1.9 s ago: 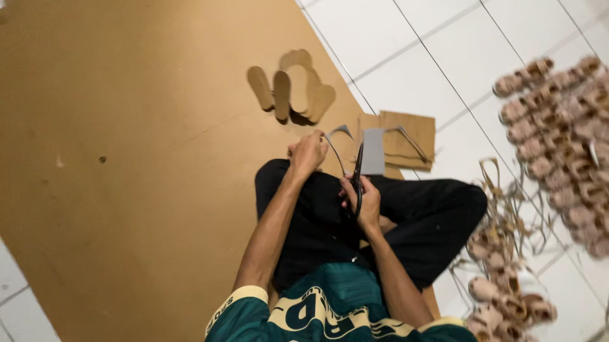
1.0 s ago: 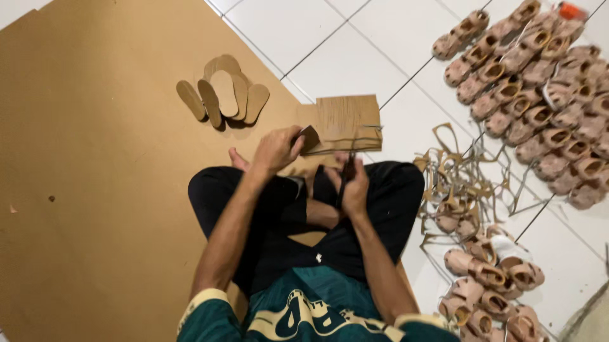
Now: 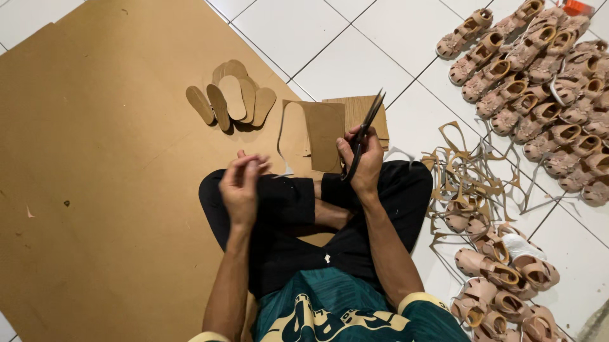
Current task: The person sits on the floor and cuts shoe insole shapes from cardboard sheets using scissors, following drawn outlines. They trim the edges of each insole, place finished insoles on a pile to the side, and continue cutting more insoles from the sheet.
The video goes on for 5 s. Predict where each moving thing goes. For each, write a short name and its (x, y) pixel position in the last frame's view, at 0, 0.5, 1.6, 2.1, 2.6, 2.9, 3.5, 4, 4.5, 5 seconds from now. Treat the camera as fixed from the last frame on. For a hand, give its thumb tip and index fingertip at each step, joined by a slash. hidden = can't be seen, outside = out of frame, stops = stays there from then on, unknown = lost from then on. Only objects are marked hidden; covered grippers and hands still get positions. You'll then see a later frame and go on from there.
black scissors: (361, 138) (339, 163) (320, 167) (325, 170) (325, 169) (325, 169) (331, 167) stops
brown cardboard insole piece: (324, 136) (269, 95) (274, 109) (284, 121) (284, 122) (288, 129) (299, 137) (300, 142) (304, 150) (306, 157)
left hand: (253, 164)/(257, 157) (278, 116)/(270, 100) (283, 131)/(271, 105) (291, 139)/(278, 116) (288, 133)/(275, 113) (288, 138)/(277, 119) (301, 144)/(292, 124) (295, 132)/(287, 127) (299, 141)/(290, 134) (301, 144)/(294, 131)
right hand: (339, 140)/(350, 135) (328, 182)/(344, 152) (310, 176)/(310, 176) (313, 176)/(317, 179) (314, 178)/(313, 179) (312, 176)/(311, 166) (316, 170)/(313, 169) (319, 170)/(317, 168) (320, 175)/(314, 162) (323, 171)/(318, 164)

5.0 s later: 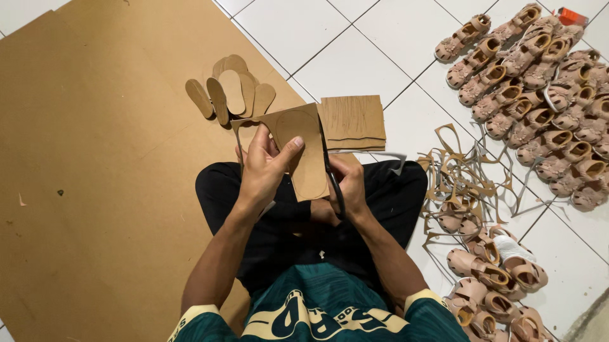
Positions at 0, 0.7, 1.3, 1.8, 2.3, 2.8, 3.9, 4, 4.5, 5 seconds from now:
black scissors: (329, 166) (328, 166) (331, 166) (330, 164) (327, 164) (328, 169) (315, 150) (316, 150) (318, 152) (321, 154)
brown cardboard insole piece: (304, 152) (302, 158) (303, 162) (302, 165) (297, 164) (290, 163) (281, 144) (281, 146) (277, 145) (276, 140)
left hand: (299, 140)/(292, 126) (302, 141)/(296, 130) (305, 145)/(301, 135) (306, 149)/(302, 140) (304, 150)/(303, 136) (300, 151)/(296, 144) (294, 136)/(259, 120) (296, 137)/(269, 118) (291, 141)/(274, 114) (292, 138)/(277, 107)
right hand: (320, 168)/(315, 161) (316, 169)/(316, 160) (318, 172)/(317, 162) (318, 171)/(317, 158) (319, 173)/(317, 162) (323, 178)/(319, 170) (305, 151)/(302, 149) (306, 150)/(303, 148) (306, 154)/(306, 162) (310, 157)/(306, 153)

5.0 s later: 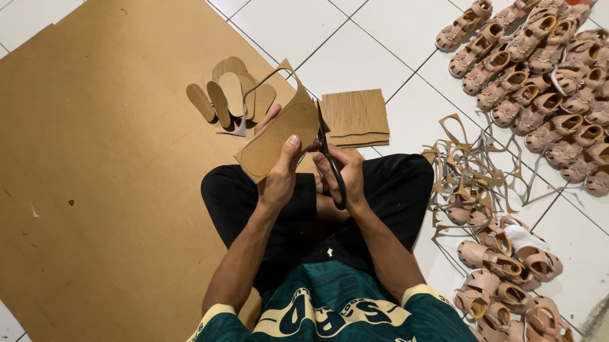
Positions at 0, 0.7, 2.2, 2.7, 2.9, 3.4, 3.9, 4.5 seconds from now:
brown cardboard insole piece: (280, 141) (270, 129) (267, 123) (266, 127) (268, 128) (267, 126) (268, 120) (266, 114)
left hand: (295, 137)/(278, 107) (286, 128)/(291, 123) (291, 128)/(290, 130) (293, 132)/(297, 138) (294, 134)/(299, 137) (292, 135)/(296, 135) (294, 133)/(297, 137) (291, 132)/(283, 143)
right hand: (314, 155)/(310, 152) (309, 152)/(303, 145) (310, 159)/(301, 149) (304, 151)/(304, 153) (307, 150)/(307, 154) (309, 156)/(308, 160) (313, 161)/(307, 158) (309, 168)/(312, 167)

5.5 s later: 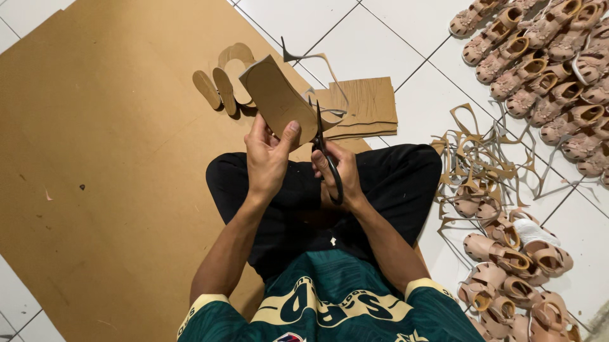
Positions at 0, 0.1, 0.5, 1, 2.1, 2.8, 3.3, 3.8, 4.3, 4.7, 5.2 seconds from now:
black scissors: (322, 148) (321, 149) (324, 153) (325, 153) (331, 153) (334, 157) (334, 162) (326, 163) (330, 163) stops
brown cardboard insole piece: (278, 102) (277, 101) (282, 103) (286, 104) (295, 110) (302, 119) (304, 126) (294, 124) (300, 131) (306, 136) (306, 137)
left hand: (296, 121)/(289, 112) (294, 122)/(289, 111) (295, 124)/(291, 105) (292, 117)/(286, 95) (300, 123)/(297, 105) (302, 118)/(295, 96) (304, 125)/(299, 106) (291, 115)/(288, 98) (299, 125)/(293, 105) (303, 131)/(298, 113) (300, 121)/(293, 102)
right hand: (313, 152)/(309, 154) (312, 152)/(309, 154) (313, 158)/(310, 153) (314, 161)/(312, 155) (317, 161)/(321, 159) (321, 165)/(326, 173) (322, 169)/(322, 170) (322, 175)/(317, 172) (316, 167)/(312, 151) (320, 168)/(317, 166) (320, 169)/(319, 166)

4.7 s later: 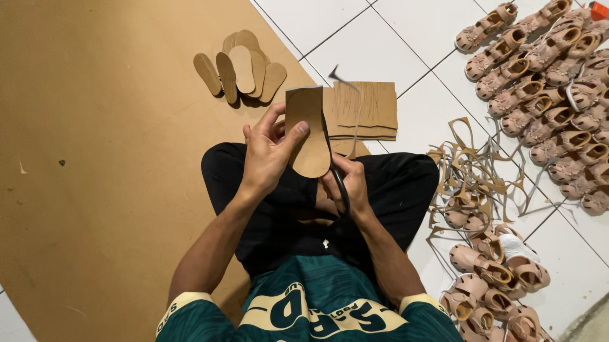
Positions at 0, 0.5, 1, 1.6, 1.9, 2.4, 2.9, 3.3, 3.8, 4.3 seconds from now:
brown cardboard insole piece: (307, 132) (307, 133) (311, 145) (314, 147) (316, 153) (316, 159) (318, 164) (317, 167) (310, 165) (296, 162)
left hand: (306, 126)/(302, 108) (304, 117)/(297, 96) (306, 125)/(300, 109) (308, 127)/(302, 110) (312, 131)/(310, 111) (313, 137)/(312, 114) (318, 142)/(318, 118) (319, 145)/(314, 109) (318, 145)/(310, 108) (305, 146)/(308, 111)
right hand: (318, 166)/(314, 164) (318, 167)/(315, 165) (323, 163)/(316, 149) (323, 167)/(317, 164) (320, 165)/(318, 150) (317, 169)/(315, 153) (319, 167)/(319, 146) (326, 164)/(320, 151) (326, 166)/(323, 159) (326, 171)/(323, 164)

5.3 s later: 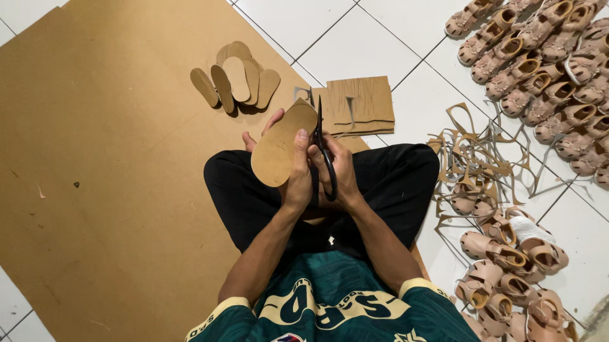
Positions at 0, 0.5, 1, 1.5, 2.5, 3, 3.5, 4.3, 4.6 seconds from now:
brown cardboard insole piece: (284, 143) (281, 142) (277, 141) (273, 132) (271, 133) (269, 131) (268, 119) (265, 116) (263, 114)
left hand: (305, 131)/(280, 113) (303, 132)/(283, 112) (299, 134)/(286, 108) (291, 123)/(282, 100) (294, 127)/(288, 106) (296, 126)/(292, 106) (294, 121)/(286, 99) (290, 125)/(293, 122) (290, 123)/(291, 123)

